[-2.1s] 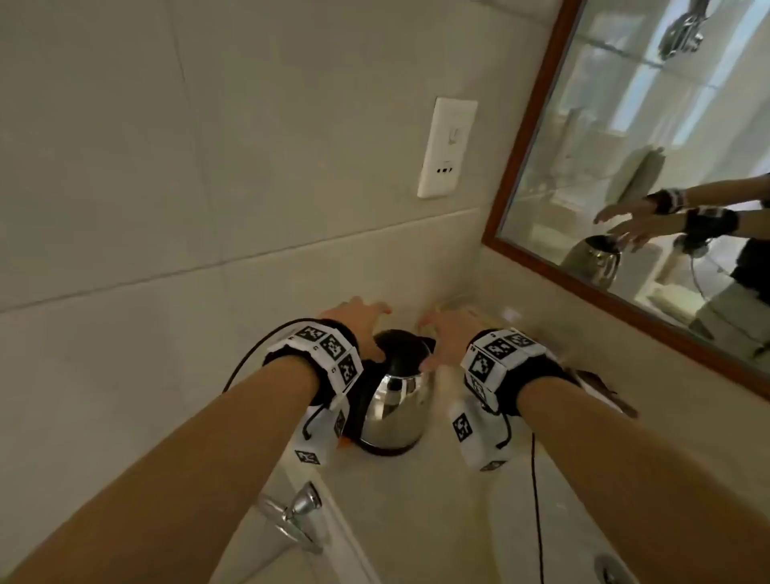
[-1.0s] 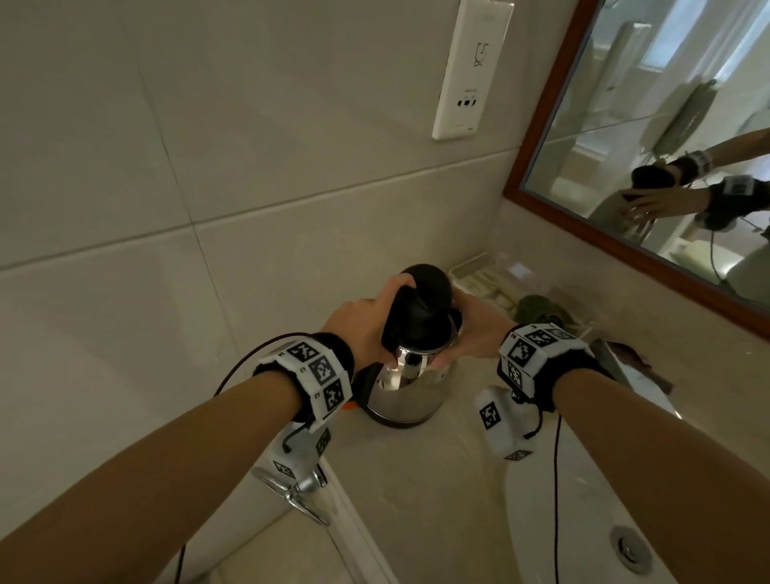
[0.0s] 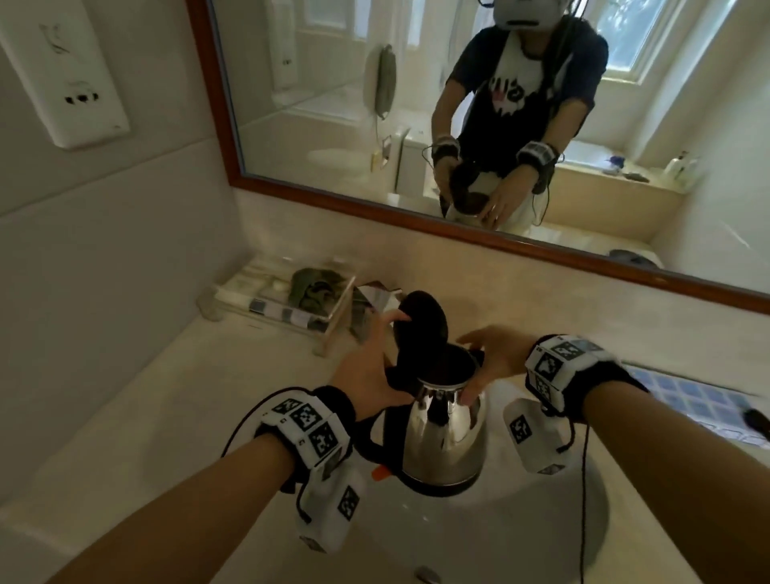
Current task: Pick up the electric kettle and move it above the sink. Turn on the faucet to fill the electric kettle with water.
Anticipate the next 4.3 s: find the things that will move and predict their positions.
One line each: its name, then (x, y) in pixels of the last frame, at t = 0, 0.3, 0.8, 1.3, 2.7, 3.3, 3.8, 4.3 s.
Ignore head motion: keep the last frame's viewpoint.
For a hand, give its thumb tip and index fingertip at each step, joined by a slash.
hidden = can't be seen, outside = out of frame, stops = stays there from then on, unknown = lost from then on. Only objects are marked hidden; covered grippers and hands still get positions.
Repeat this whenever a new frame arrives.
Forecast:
stainless steel electric kettle: (440, 424) (439, 432) (426, 424) (428, 411) stops
left hand: (418, 390)/(408, 318) (412, 415)/(403, 350) (409, 411)/(399, 354) (403, 406)/(389, 348) (397, 405)/(383, 348) stops
right hand: (454, 394)/(456, 342) (444, 417)/(453, 392) (435, 400)/(429, 345) (431, 326)/(405, 293) (440, 406)/(413, 347) (441, 406)/(415, 349) stops

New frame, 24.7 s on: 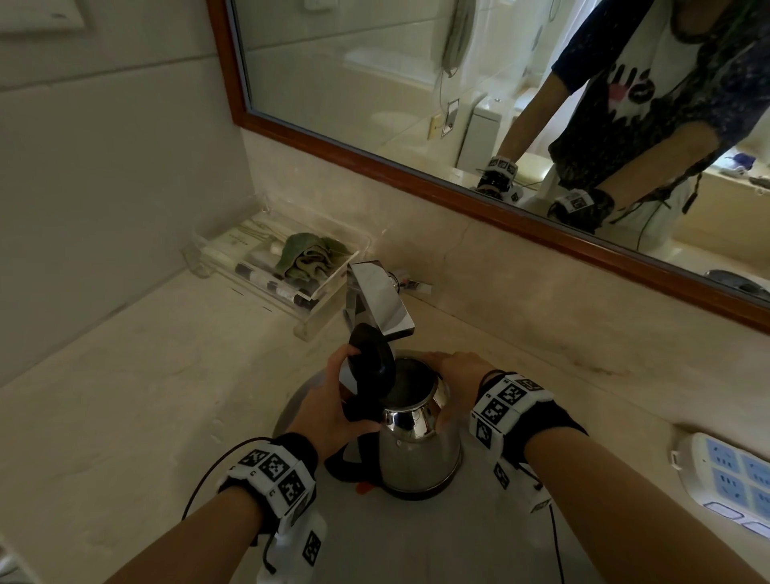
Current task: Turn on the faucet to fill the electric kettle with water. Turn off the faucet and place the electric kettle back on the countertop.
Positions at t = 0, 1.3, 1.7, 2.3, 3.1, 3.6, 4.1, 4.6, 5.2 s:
stainless steel electric kettle: (413, 432) (412, 431) (415, 448) (423, 455) (433, 456) (550, 522) outside hidden hidden
left hand: (385, 422)/(368, 349) (386, 424)/(367, 353) (392, 442)/(387, 367) (405, 453)/(438, 383) (423, 432)/(454, 384) (569, 509)/(626, 426) unknown
right hand: (432, 430)/(408, 358) (430, 360)/(420, 317) (430, 450)/(435, 363) (440, 472)/(449, 399) (439, 477)/(449, 405) (563, 527)/(583, 453) outside unknown

